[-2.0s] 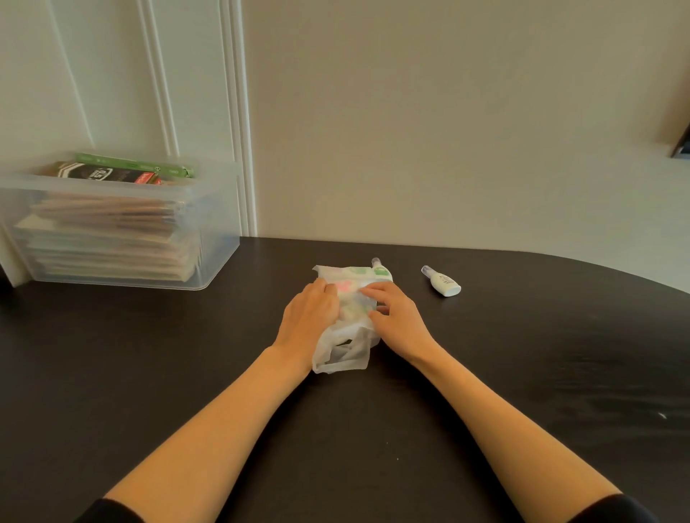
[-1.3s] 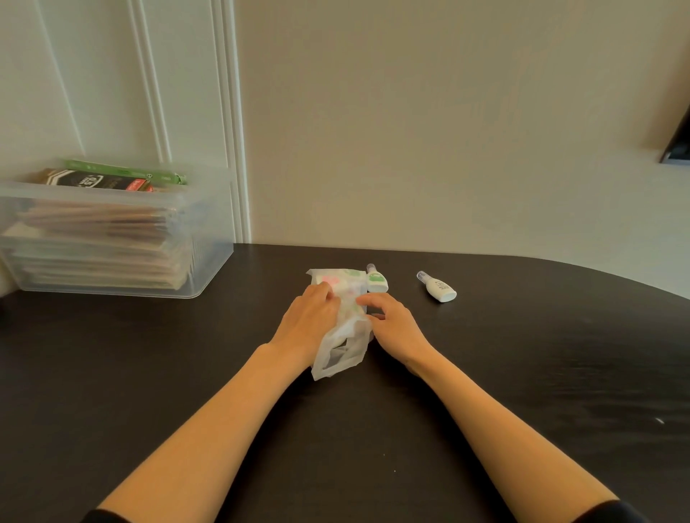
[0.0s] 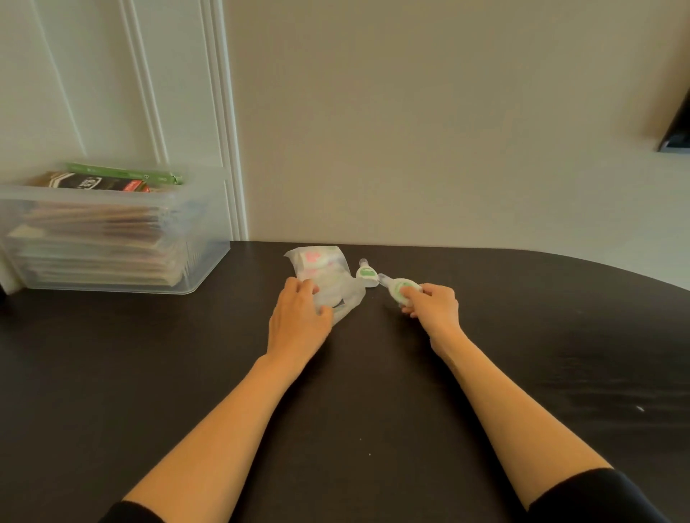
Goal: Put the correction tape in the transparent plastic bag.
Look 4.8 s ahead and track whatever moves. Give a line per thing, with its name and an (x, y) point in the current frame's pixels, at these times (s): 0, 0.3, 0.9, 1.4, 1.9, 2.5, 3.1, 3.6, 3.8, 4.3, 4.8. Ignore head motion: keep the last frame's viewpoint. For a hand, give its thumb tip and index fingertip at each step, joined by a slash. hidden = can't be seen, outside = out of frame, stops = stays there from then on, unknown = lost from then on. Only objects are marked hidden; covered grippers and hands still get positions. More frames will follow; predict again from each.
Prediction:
translucent plastic bag: (327, 280) (323, 286) (314, 289) (314, 287) (319, 289) (328, 301) stops
white correction bottle with green label: (403, 290) (375, 304) (331, 305) (324, 294) (329, 298) (334, 303) (334, 308) (340, 319) (344, 319) (347, 328) (342, 318)
left hand: (323, 299)/(315, 283) (314, 290)/(311, 310) (317, 283)/(312, 308) (306, 280)/(306, 299) (325, 311)/(316, 332) (314, 277)/(315, 291) (320, 278)/(328, 288) (326, 297)/(325, 291) (323, 299)/(321, 293) (331, 313)/(326, 325) (327, 291)/(327, 297)
right hand: (406, 288)/(403, 293) (377, 303)/(373, 307) (333, 303)/(330, 303) (324, 291)/(321, 309) (360, 296)/(360, 316) (344, 293)/(361, 314) (340, 316)/(339, 295) (347, 302)/(352, 302) (352, 305)/(361, 298) (368, 323)/(353, 311) (356, 372)/(357, 350)

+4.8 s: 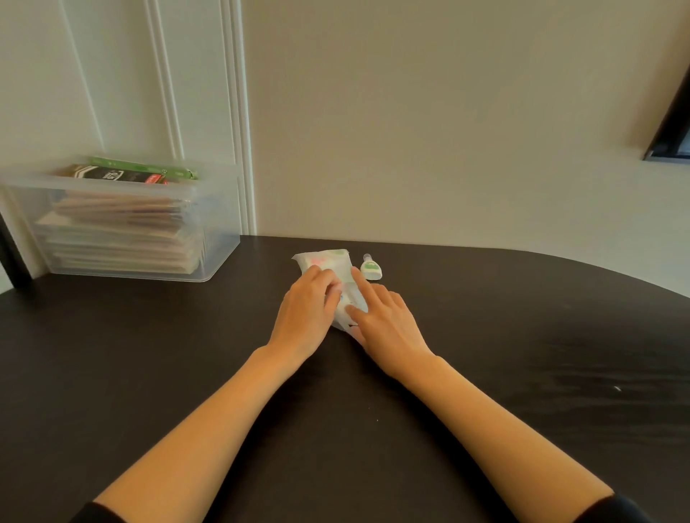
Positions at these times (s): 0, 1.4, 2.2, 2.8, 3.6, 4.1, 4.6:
translucent plastic bag: (339, 288) (325, 275) (324, 273) (335, 279) (330, 271) (323, 269) (327, 267)
white correction bottle with green label: (350, 303) hidden (333, 281) (344, 295) hidden hidden hidden
left hand: (337, 278)/(337, 284) (310, 259)/(314, 252) (303, 258)/(304, 260) (323, 260)/(324, 263) (340, 250)/(341, 251) (301, 262)/(303, 259) (316, 261)/(313, 262)
right hand: (361, 355)/(362, 334) (346, 323)/(338, 301) (337, 291)/(342, 288) (359, 319)/(359, 309) (349, 305)/(335, 279) (360, 310)/(356, 297) (347, 273)/(343, 267)

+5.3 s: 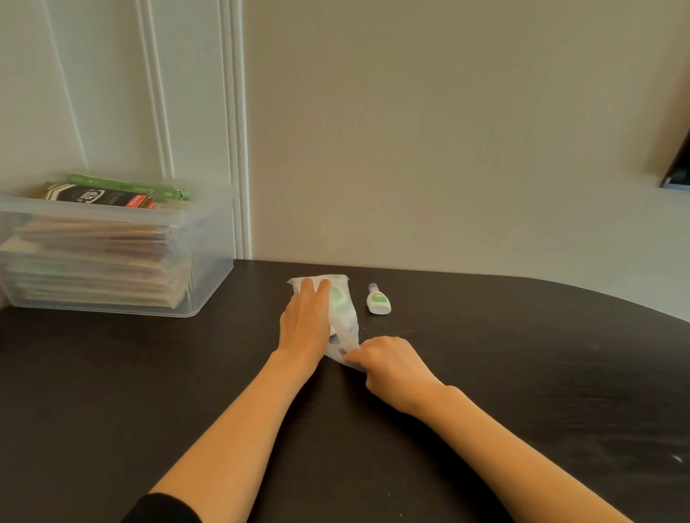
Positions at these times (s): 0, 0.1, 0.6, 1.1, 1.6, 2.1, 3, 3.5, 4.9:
translucent plastic bag: (335, 317) (336, 317) (325, 320) (330, 320) (332, 317) (335, 316) (326, 312) (322, 303) (339, 317)
white correction bottle with green label: (377, 301) (377, 301) (377, 301) (377, 301) (373, 309) (405, 304) (322, 341) (312, 313) hidden
left hand: (330, 306)/(325, 280) (324, 300)/(322, 281) (305, 313)/(311, 306) (308, 322)/(317, 299) (312, 301)/(313, 307) (313, 314)/(318, 292) (314, 308)/(317, 317) (312, 285)/(316, 292) (330, 312)/(325, 312)
right hand: (363, 357)/(343, 357) (359, 356)/(344, 359) (336, 290)/(331, 269) (376, 287)/(379, 267) (375, 310)/(376, 303) (396, 304)/(399, 294) (331, 346)/(341, 330) (331, 338)/(326, 311) (376, 358)/(350, 355)

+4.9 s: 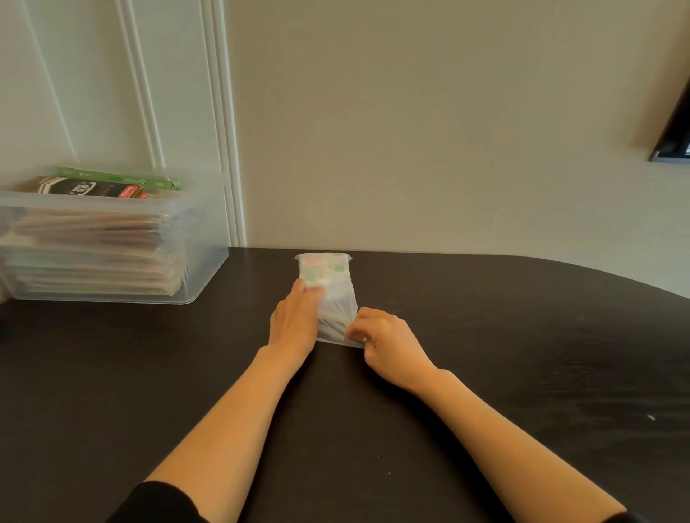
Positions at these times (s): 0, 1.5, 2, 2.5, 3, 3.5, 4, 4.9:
translucent plastic bag: (331, 298) (324, 308) (324, 301) (322, 303) (322, 301) (323, 302) (330, 301) (350, 306)
left hand: (322, 293)/(318, 293) (303, 345)/(306, 345) (303, 314)/(299, 315) (296, 342)/(299, 326) (296, 336)/(300, 329) (305, 340)/(305, 327) (308, 326)/(306, 333) (379, 362)/(388, 359)
right hand: (368, 336)/(343, 334) (349, 331)/(344, 338) (362, 303)/(356, 313) (358, 340)/(354, 330) (364, 319)/(356, 319) (357, 336)/(362, 306) (375, 316)/(374, 309) (390, 316)/(394, 317)

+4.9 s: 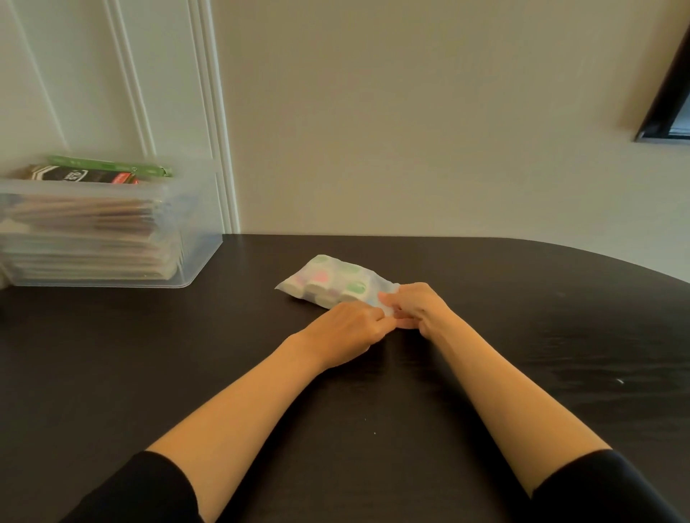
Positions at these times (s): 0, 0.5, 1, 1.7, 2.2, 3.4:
translucent plastic bag: (341, 286) (355, 283) (294, 199) (135, 139) (145, 175) (152, 185)
left hand: (368, 338)/(376, 334) (300, 245)/(291, 247) (245, 169)/(258, 202) (62, 91)/(80, 132) (106, 132)/(107, 155) (108, 151)/(124, 166)
right hand: (378, 295)/(384, 297) (398, 285)/(392, 280) (334, 198)/(329, 198) (181, 135)/(178, 149) (192, 171)/(199, 180) (189, 177)/(191, 179)

